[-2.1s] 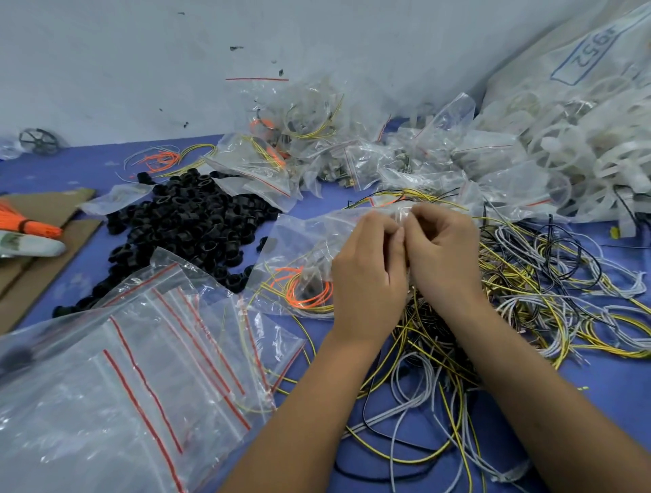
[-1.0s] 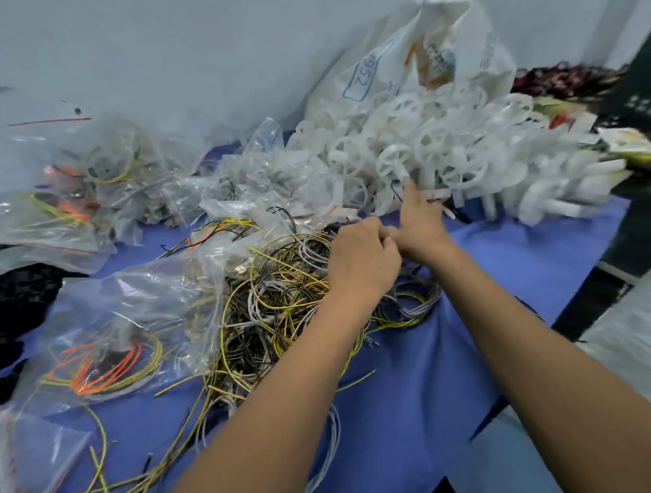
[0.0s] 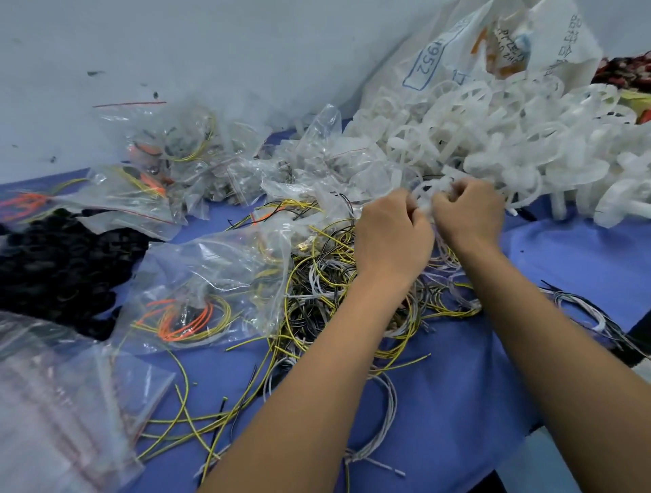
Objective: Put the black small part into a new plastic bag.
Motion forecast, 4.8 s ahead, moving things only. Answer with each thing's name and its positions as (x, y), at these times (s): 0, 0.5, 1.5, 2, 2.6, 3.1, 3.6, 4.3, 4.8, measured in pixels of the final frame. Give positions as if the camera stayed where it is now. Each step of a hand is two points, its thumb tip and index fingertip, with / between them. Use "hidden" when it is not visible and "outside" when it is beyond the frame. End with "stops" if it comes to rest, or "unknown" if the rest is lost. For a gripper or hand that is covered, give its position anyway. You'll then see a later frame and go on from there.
clear zip bag with orange and yellow coils: (209, 290) (186, 293) (159, 304) (172, 300) (248, 264) (239, 267) (175, 291) (147, 310) (182, 299)
white plastic wheel: (434, 191) (329, 194) (268, 233) (262, 237) (257, 240) (256, 240) (240, 245) (163, 321) (204, 293)
left hand: (412, 209)/(415, 219) (301, 236)/(295, 212) (221, 244)/(230, 255) (268, 245)/(266, 253) (147, 232)/(153, 238) (140, 238)/(146, 255) (245, 244)/(219, 259) (216, 236)/(223, 238) (278, 224)/(277, 212)
right hand: (446, 198)/(454, 210) (344, 178)/(342, 202) (283, 223)/(290, 217) (269, 255)/(267, 267) (288, 233)/(288, 229) (275, 241)/(282, 240) (256, 271)/(254, 263) (249, 300)/(218, 305) (411, 208)/(408, 201)

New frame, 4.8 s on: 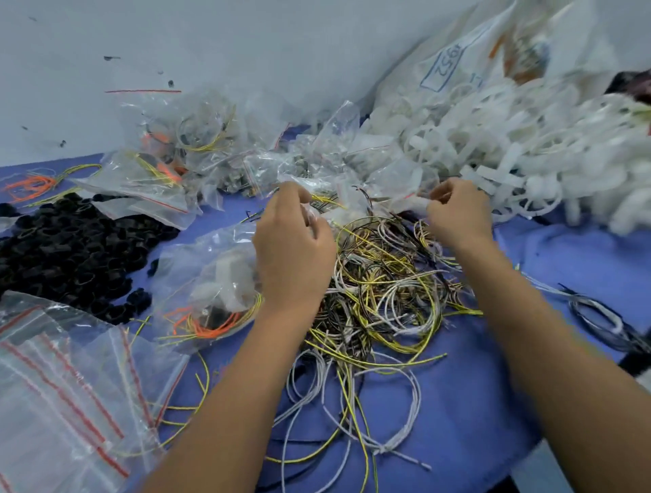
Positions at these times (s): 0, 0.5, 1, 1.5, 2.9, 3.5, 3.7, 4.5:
clear zip bag with orange and yellow coils: (212, 285) (244, 280) (150, 303) (124, 312) (241, 255) (275, 277) (292, 278) (307, 320)
white plastic wheel: (233, 280) (261, 269) (167, 295) hidden (226, 294) (256, 312) (300, 320) (315, 348)
white plastic wheel: hidden (463, 186) (294, 194) (247, 244) (243, 254) (254, 259) (278, 273) (317, 297)
left hand: (308, 215)/(308, 203) (339, 226)/(337, 209) (241, 234)/(237, 242) (206, 207)/(216, 229) (225, 233)/(234, 218) (243, 279)/(264, 262) (281, 280)/(288, 264) (233, 260)/(225, 254)
right hand: (434, 207)/(430, 199) (460, 183)/(453, 189) (313, 203)/(316, 198) (262, 248)/(259, 233) (262, 179)/(236, 185) (291, 121)/(298, 134) (315, 156)/(303, 186) (289, 258)/(286, 224)

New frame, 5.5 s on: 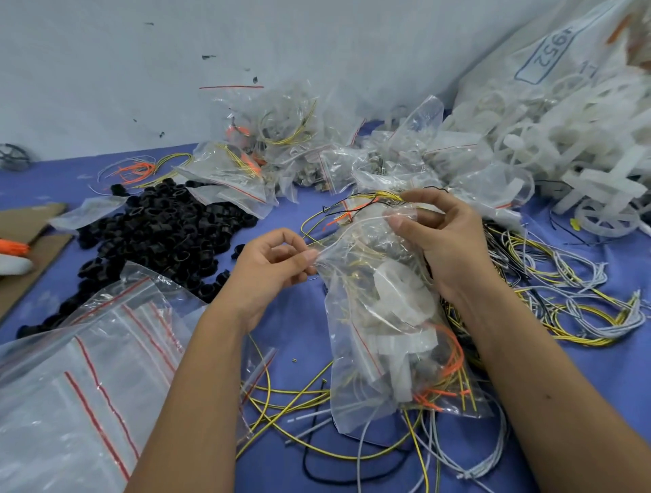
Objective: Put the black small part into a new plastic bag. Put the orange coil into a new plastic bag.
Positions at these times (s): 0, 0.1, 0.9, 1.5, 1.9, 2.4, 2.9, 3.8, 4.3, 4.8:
clear zip bag with orange and yellow coils: (392, 315) (390, 315) (386, 321) (387, 333) stops
white plastic wheel: (403, 292) (402, 291) (390, 290) (381, 292) stops
left hand: (316, 256)/(306, 256) (315, 253)/(305, 256) (306, 232)/(298, 221) (346, 249)/(343, 241) (347, 247)/(348, 246) (352, 245)/(348, 248) (348, 244)/(344, 247) (347, 247)/(346, 247) (342, 250)/(341, 248) (340, 251)/(339, 251)
right hand: (389, 220)/(401, 197) (394, 213)/(398, 202) (372, 229)/(380, 217) (355, 240)/(354, 234) (355, 238)/(357, 239) (355, 242)/(356, 242) (355, 238)/(355, 240) (350, 244)/(348, 245) stops

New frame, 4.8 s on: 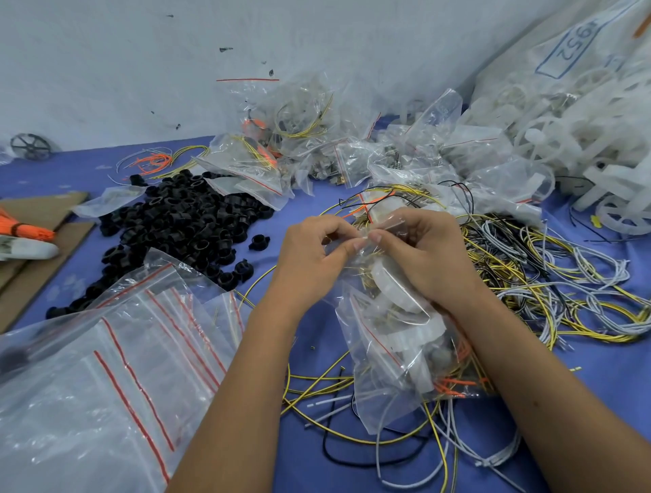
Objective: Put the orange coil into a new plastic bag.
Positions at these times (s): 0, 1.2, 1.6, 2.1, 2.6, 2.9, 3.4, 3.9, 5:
clear zip bag with orange and yellow coils: (403, 325) (403, 314) (402, 311) (409, 318) (410, 318) (408, 317) (404, 310) (398, 308) (371, 291)
white plastic wheel: (415, 335) (415, 336) (413, 331) (417, 333) (416, 332) (414, 332) (410, 329) (406, 327) (372, 316)
white plastic wheel: (399, 287) (410, 283) (407, 282) (405, 282) (405, 282) (402, 282) (401, 280) (400, 282) (389, 268)
left hand: (358, 242)/(358, 242) (327, 233)/(322, 223) (321, 237)/(308, 226) (325, 232)/(319, 231) (322, 227)/(319, 228) (330, 225)/(331, 225) (322, 222)/(320, 227) (318, 223)/(318, 226) (306, 201)/(309, 216)
right hand: (371, 234)/(369, 235) (387, 218)/(388, 221) (378, 214)/(395, 171) (341, 225)/(341, 226) (332, 226)/(333, 224) (337, 223)/(339, 220) (349, 218)/(352, 214) (356, 218)/(359, 218) (385, 195)/(406, 206)

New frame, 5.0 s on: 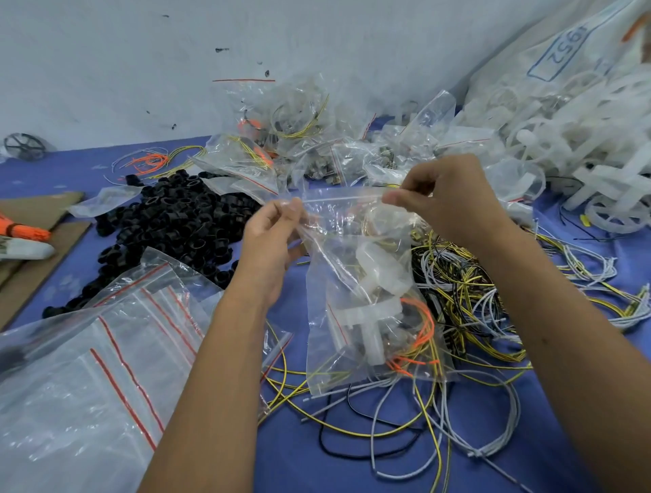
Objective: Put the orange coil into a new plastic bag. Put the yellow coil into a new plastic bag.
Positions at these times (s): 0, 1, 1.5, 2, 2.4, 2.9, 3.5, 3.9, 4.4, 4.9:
clear zip bag with orange and yellow coils: (366, 290) (316, 202) (305, 115) (309, 122) stops
clear zip bag with red stripe: hidden hidden (214, 371) (208, 401) (236, 305) (322, 217) (388, 187) (296, 212) stops
left hand: (302, 202)/(306, 217) (291, 187)/(312, 196) (223, 133)/(252, 147) (172, 154)/(208, 169) (195, 151)/(226, 165) (259, 205)/(272, 220) (272, 233)/(268, 249) (327, 226)/(330, 238) (326, 227)/(328, 245) (318, 227)/(324, 240)
right hand: (380, 196)/(400, 206) (335, 186)/(339, 195) (295, 179)/(291, 184) (166, 368)/(195, 311) (271, 266)/(284, 274) (374, 196)/(366, 206) (471, 178)/(473, 169) (339, 250)/(353, 251) (328, 252)/(342, 250) (357, 225)/(354, 254)

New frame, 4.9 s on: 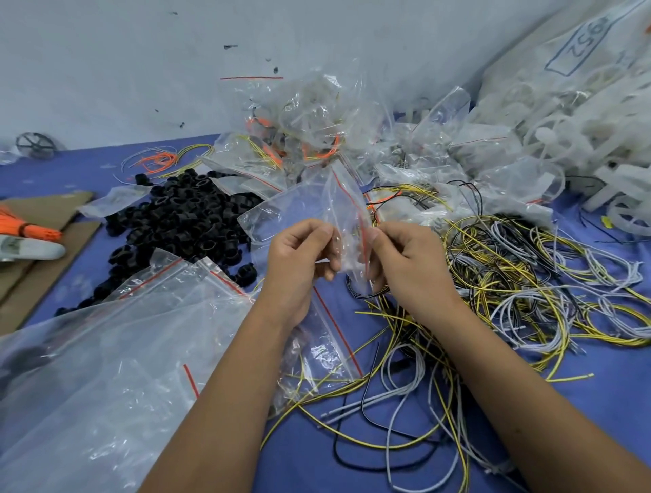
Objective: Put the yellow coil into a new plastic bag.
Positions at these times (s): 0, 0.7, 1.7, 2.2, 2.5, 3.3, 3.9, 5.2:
clear zip bag with red stripe: (310, 215) (318, 208) (156, 269) (278, 262) (280, 260) (276, 259) (269, 260) (275, 261)
small black plastic cap: hidden hidden (290, 238) (371, 210) (357, 252) (252, 238) stops
small clear bag of white parts: (409, 208) (409, 208) (409, 208) (409, 208) (409, 208) (395, 210) (412, 192) (404, 197)
left hand: (330, 229)/(337, 243) (335, 222)/(320, 235) (251, 200)/(235, 224) (342, 228)/(338, 243) (331, 221)/(321, 243) (338, 234)/(334, 251) (327, 232)/(321, 249) (380, 232)/(374, 218)
right hand: (370, 227)/(367, 257) (402, 218)/(397, 209) (285, 246)/(290, 246) (378, 213)/(372, 212) (350, 263)/(345, 252) (399, 219)/(411, 209) (452, 188)/(439, 187) (421, 200)/(421, 199)

